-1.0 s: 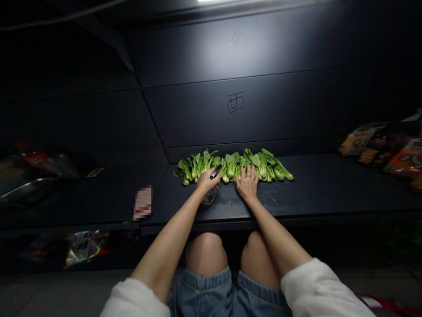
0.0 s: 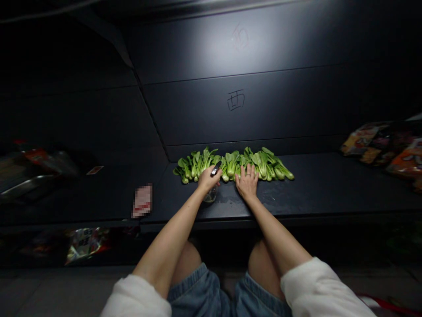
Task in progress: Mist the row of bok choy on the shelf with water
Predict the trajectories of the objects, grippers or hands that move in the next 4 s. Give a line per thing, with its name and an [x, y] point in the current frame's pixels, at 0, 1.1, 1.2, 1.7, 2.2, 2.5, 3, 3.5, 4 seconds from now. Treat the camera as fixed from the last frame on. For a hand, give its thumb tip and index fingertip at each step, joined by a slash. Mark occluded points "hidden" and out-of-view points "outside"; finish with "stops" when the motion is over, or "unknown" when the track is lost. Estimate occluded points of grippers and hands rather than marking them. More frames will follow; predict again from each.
clear spray bottle with black top: [211, 188] [216, 188] [215, 189] [224, 186] [226, 186] [228, 186] [230, 185] stops
left hand: [221, 171]/[220, 174] [227, 171]/[225, 175] [227, 171]/[224, 175] [235, 169]/[234, 173] [238, 169]/[236, 172] [239, 168]/[237, 174] [240, 168]/[238, 173] stops
right hand: [237, 175]/[242, 166] [240, 173]/[245, 166] [241, 173]/[246, 165] [249, 174]/[254, 165] [255, 173]/[261, 166] stops

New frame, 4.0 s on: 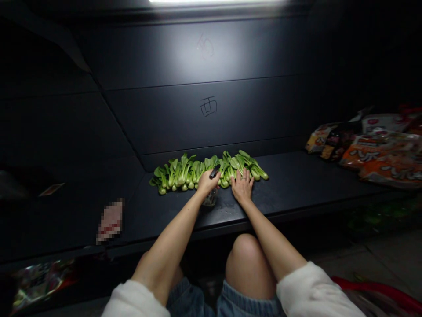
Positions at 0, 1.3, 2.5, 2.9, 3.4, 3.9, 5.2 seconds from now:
clear spray bottle with black top: [211, 191] [213, 191] [222, 189] [224, 189] [213, 193] [200, 196] [188, 200]
left hand: [221, 173]/[218, 179] [224, 172]/[222, 177] [232, 171]/[232, 175] [232, 171]/[232, 177] [220, 171]/[220, 176] [205, 174]/[206, 179] [196, 184]/[191, 180]
right hand: [233, 177]/[238, 170] [234, 177]/[240, 170] [250, 177]/[256, 171] [247, 178]/[253, 171] [245, 178]/[251, 171] [240, 180]/[245, 170] [218, 184]/[222, 174]

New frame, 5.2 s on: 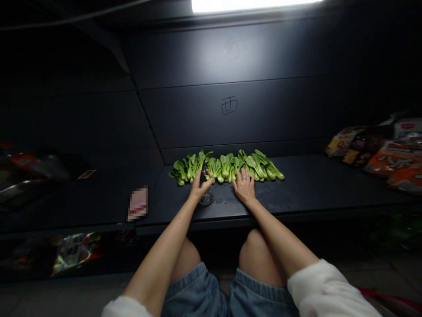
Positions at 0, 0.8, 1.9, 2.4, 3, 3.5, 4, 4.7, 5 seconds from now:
clear spray bottle with black top: [206, 191] [207, 193] [213, 190] [219, 192] [224, 192] [225, 193] [227, 192] [221, 192] [218, 192]
left hand: [214, 178]/[209, 173] [210, 178]/[208, 176] [203, 181]/[203, 170] [199, 180]/[205, 173] [191, 180]/[202, 177] [187, 180]/[198, 176] [186, 179]/[196, 174] [182, 181]/[192, 177] [177, 183]/[186, 178]
right hand: [234, 180]/[237, 171] [233, 181]/[236, 172] [209, 188]/[208, 175] [209, 185]/[205, 178] [213, 187]/[209, 182] [216, 193]/[211, 187] [220, 192]/[222, 188] [213, 190]/[215, 186] [210, 190]/[212, 186]

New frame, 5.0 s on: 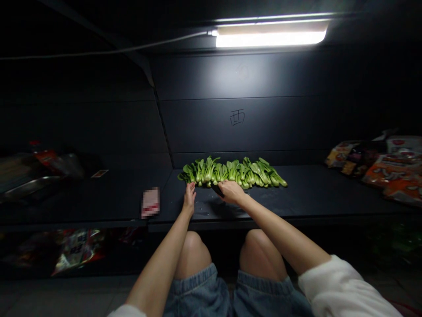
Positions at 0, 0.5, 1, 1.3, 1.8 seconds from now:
right hand: [219, 192]/[220, 188] [216, 192]/[217, 189] [211, 194]/[212, 189] [209, 197]/[209, 191] [214, 193]/[214, 188]

